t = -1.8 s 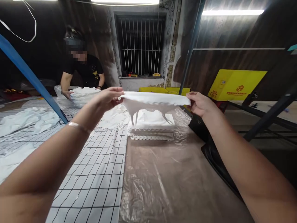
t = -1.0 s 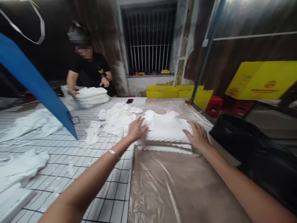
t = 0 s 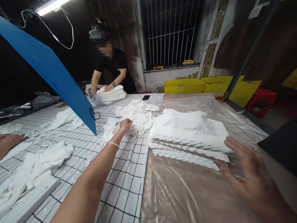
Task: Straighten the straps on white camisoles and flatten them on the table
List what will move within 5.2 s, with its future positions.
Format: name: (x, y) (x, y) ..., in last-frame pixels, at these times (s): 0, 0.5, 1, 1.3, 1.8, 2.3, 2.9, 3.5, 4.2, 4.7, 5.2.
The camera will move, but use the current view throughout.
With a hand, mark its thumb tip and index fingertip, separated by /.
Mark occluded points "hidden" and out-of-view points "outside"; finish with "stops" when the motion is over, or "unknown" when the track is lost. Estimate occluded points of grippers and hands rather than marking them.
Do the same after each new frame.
white scalloped camisole: (137, 123) (132, 116) outside outside (179, 211) (184, 208) outside (188, 214) outside outside outside
left hand: (135, 124)/(133, 126) (121, 100)/(122, 106) (154, 193)/(166, 164) (158, 182)/(157, 172) (157, 222)/(155, 200) (140, 180)/(144, 178) (125, 183)/(125, 179) (159, 219)/(158, 200) (168, 201)/(167, 202) (156, 196)/(153, 189) (155, 209)/(154, 203)
right hand: (219, 162)/(226, 141) (239, 214)/(244, 183) outside/(178, 216) outside outside outside/(245, 214) outside outside outside (234, 217)/(231, 219) outside

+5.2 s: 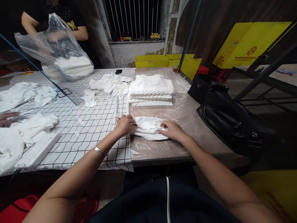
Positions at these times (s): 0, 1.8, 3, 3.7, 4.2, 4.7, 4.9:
white scalloped camisole: (148, 128) (160, 95) (165, 140) (163, 141) (165, 140) (161, 139) (162, 143)
left hand: (137, 125)/(136, 124) (131, 78)/(125, 80) (150, 167)/(154, 147) (154, 163)/(158, 145) (159, 162)/(165, 145) (147, 117)/(160, 125) (154, 122)/(157, 121)
right hand: (159, 133)/(161, 128) (191, 76)/(195, 81) (191, 140)/(197, 145) (169, 117)/(173, 121) (148, 96)/(148, 96) (149, 117)/(146, 116) (166, 128)/(163, 120)

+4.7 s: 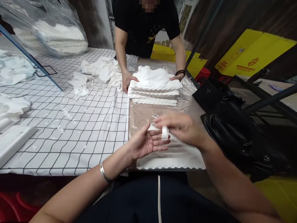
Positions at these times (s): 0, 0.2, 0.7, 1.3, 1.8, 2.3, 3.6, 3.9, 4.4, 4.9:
left hand: (152, 122)/(166, 133) (159, 128)/(163, 128) (159, 117)/(165, 116) (154, 139)/(149, 135) (157, 141)/(155, 141) (157, 141)/(155, 142) (159, 154)/(159, 143) (162, 182)/(164, 158) (158, 181)/(162, 158) (177, 126)/(169, 134)
right hand: (159, 126)/(155, 124) (174, 139)/(172, 128) (162, 148)/(156, 149) (169, 120)/(169, 119) (163, 131)/(166, 128) (159, 138)/(158, 133) (155, 133)/(156, 132) (148, 110)/(147, 109) (164, 105)/(168, 110) (179, 133)/(178, 134)

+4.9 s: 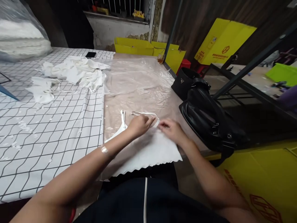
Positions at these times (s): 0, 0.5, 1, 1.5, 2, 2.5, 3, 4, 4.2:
white scalloped camisole: (144, 152) (144, 153) (141, 152) (150, 150) (144, 151) (144, 152) (143, 152) (141, 151) (141, 150)
left hand: (154, 119)/(148, 129) (161, 103)/(166, 106) (173, 78)/(170, 78) (169, 107)/(172, 106) (152, 141)/(150, 138) (153, 139)/(152, 142) (154, 139)/(153, 141) (161, 159)/(161, 146) (165, 177)/(166, 154)
right hand: (157, 127)/(157, 127) (146, 153)/(145, 137) (148, 149)/(146, 138) (166, 119)/(163, 121) (158, 125)/(160, 125) (152, 135)/(154, 134) (153, 136)/(155, 136) (157, 128)/(159, 125) (156, 109)/(158, 105)

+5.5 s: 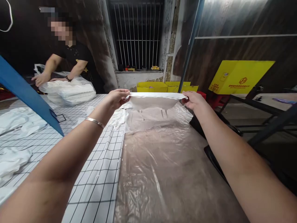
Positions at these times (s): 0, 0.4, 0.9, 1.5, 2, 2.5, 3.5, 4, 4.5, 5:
white scalloped camisole: (155, 102) (152, 122) stops
white scalloped camisole: hidden (117, 116) (114, 116) (123, 133) (137, 185) (144, 182) (157, 189) (147, 188) (145, 135) (156, 136)
left hand: (130, 94)/(129, 92) (130, 120)/(129, 119) (120, 122)/(118, 123) (124, 96)/(122, 99) (108, 166)/(108, 161) (136, 158)/(137, 154) (143, 164)/(143, 159) (145, 144)/(142, 146) (132, 162)/(124, 153) (128, 140)/(121, 146)
right hand: (180, 93)/(185, 93) (170, 120)/(174, 118) (172, 143)/(178, 138) (152, 149)/(157, 144) (157, 175)/(163, 166) (166, 167)/(166, 170) (177, 172)/(179, 171) (141, 160)/(150, 158) (146, 72)/(150, 77) (200, 76)/(209, 74)

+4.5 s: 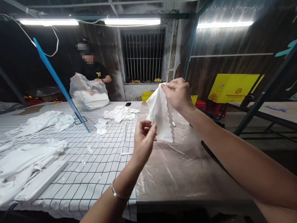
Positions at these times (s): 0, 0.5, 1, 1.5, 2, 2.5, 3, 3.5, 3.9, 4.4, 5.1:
white scalloped camisole: (161, 115) (166, 118) (165, 114) (165, 97) (167, 161) (164, 171) (161, 176) (159, 178) (161, 174) (152, 171) (158, 175)
left hand: (157, 124)/(151, 124) (150, 121)/(145, 125) (130, 106)/(131, 103) (144, 94)/(141, 91) (141, 170)/(142, 164) (130, 185)/(132, 184) (132, 172)/(131, 167) (160, 191)/(162, 171) (162, 189)/(163, 171) (146, 148)/(152, 148) (145, 140)/(151, 142)
right hand: (161, 85)/(162, 87) (189, 87)/(193, 86) (197, 102)/(202, 99) (197, 107)/(200, 109) (198, 173)/(194, 170) (204, 183)/(201, 182) (201, 184)/(200, 182) (140, 141)/(146, 141) (145, 121)/(145, 122) (151, 163)/(147, 156) (148, 169)/(149, 172)

